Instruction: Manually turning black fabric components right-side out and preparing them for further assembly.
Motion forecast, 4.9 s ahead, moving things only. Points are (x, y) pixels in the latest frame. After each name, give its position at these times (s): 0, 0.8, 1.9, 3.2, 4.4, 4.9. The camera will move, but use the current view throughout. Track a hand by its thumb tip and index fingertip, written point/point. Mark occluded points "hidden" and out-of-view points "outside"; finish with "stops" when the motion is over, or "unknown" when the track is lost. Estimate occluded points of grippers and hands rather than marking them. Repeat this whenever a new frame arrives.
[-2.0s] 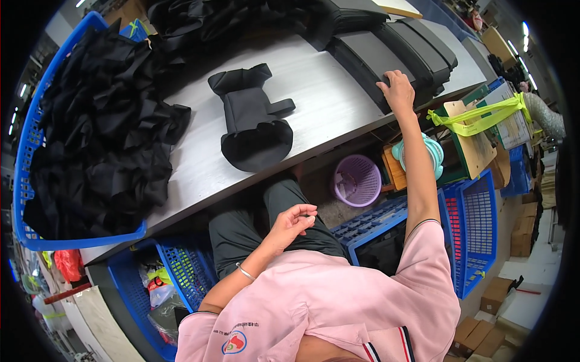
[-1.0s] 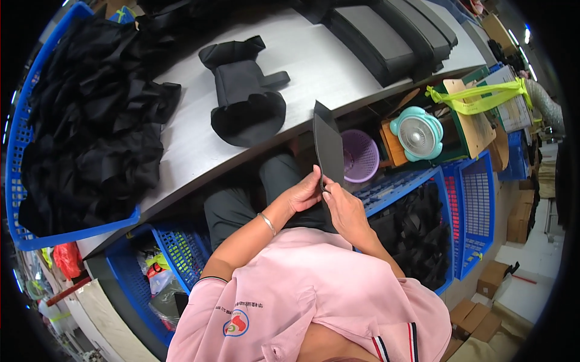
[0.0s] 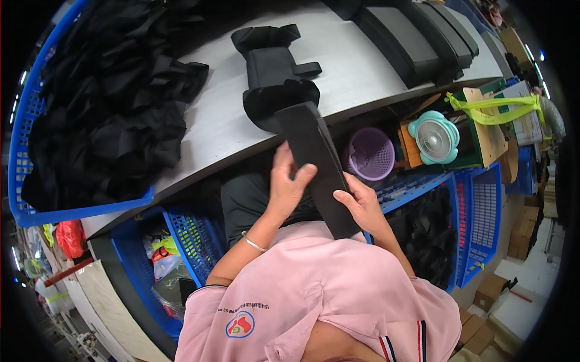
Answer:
black fabric sleeve with strap loop: (275, 74) (296, 84) (321, 99) (296, 93) (286, 122) (298, 157)
left hand: (311, 164)/(305, 145) (313, 148)/(332, 129) (297, 158)/(307, 131) (257, 148)/(258, 137) (262, 146)/(272, 142) (268, 153)/(271, 142)
right hand: (335, 194)/(334, 171) (298, 132)/(304, 131) (337, 119)/(329, 110) (288, 133)/(287, 121) (286, 180)/(286, 173) (324, 151)/(329, 154)

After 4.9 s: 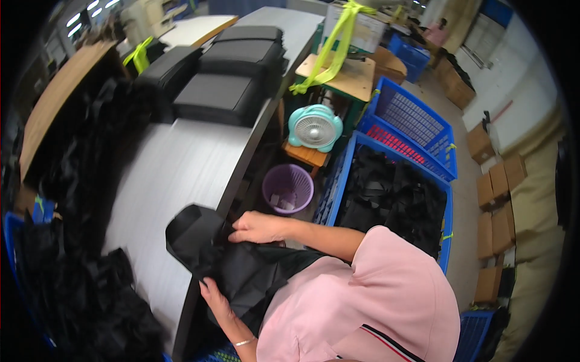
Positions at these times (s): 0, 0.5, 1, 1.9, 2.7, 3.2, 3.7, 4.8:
black fabric sleeve with strap loop: (227, 258) (224, 266) (228, 272) (210, 263) (194, 246) (190, 240) (184, 234) (381, 169)
left hand: (204, 276)/(202, 264) (219, 271)/(213, 263) (218, 272)/(217, 266) (204, 275)/(203, 264) (199, 236)/(187, 220) (198, 230)/(177, 215) (190, 226)/(169, 215) (184, 273)/(183, 265)
right hand: (233, 242)/(240, 238) (225, 252)/(239, 241) (247, 251)/(233, 253) (206, 239)/(209, 239) (224, 226)/(220, 224) (244, 214)/(241, 216) (215, 257)/(227, 255) (390, 189)/(392, 187)

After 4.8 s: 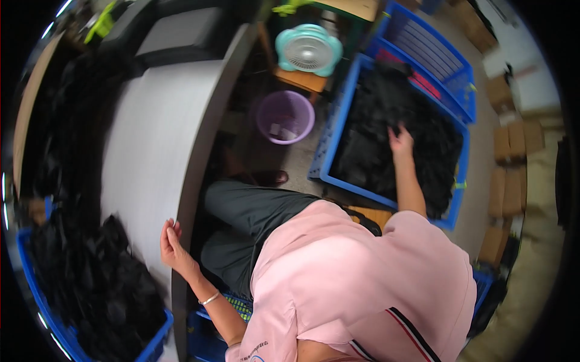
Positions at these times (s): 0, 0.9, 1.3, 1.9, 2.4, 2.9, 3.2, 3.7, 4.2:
black fabric sleeve with strap loop: hidden (114, 229) (118, 224) (126, 189) (150, 171) (190, 170) (176, 189) (179, 217) (193, 240)
left hand: (169, 229)/(168, 220) (138, 237)/(133, 236) (142, 234)/(137, 233) (135, 243)/(125, 245) (178, 199)/(168, 193) (217, 206)/(215, 201) (142, 199)/(144, 197) (162, 212)/(160, 211) (151, 230)/(153, 223)
right hand: (400, 122)/(402, 119) (211, 185)/(207, 186) (133, 217)/(124, 219) (145, 182)/(135, 176) (192, 185)/(179, 179) (158, 166)/(153, 161) (175, 216)/(173, 214) (198, 204)/(179, 180) (171, 217)/(176, 223)

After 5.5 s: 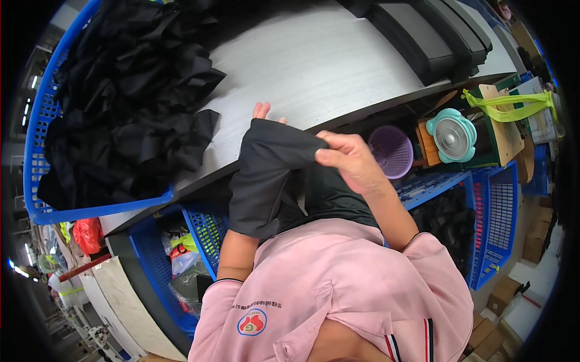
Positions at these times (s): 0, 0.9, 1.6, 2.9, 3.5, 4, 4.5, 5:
black fabric sleeve with strap loop: (267, 172) (281, 154) (293, 88) (297, 69) (296, 74) (293, 69) stops
flat dark gray insert panel: hidden hidden (414, 23) (414, 23) (414, 23) (417, 25) (387, 59) (382, 95)
left hand: (289, 121)/(274, 107) (285, 144)/(290, 123) (268, 143)/(267, 134) (277, 102)/(271, 96) (279, 101)/(284, 70) (361, 120)/(371, 104) (447, 312)/(457, 326) (405, 349)/(415, 359)
right hand: (314, 151)/(309, 153) (328, 150)/(328, 138) (358, 88)/(354, 84) (335, 98)/(342, 95) (337, 110)/(347, 93) (417, 47)/(424, 41) (389, 91)/(393, 94) (383, 123)/(386, 123)

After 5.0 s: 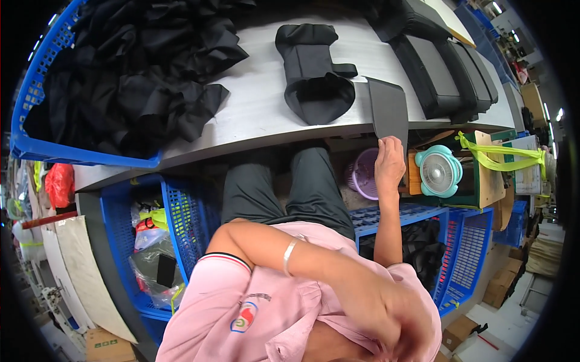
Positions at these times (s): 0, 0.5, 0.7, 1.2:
flat dark gray insert panel: (389, 116) (352, 156) (337, 162) (330, 146)
left hand: (388, 351)/(398, 361) (342, 168)/(359, 169) (336, 170)/(357, 161) (328, 151)/(333, 142)
right hand: (381, 142)/(384, 142) (353, 195)/(353, 191) (350, 200)/(348, 200) (338, 183)/(344, 161)

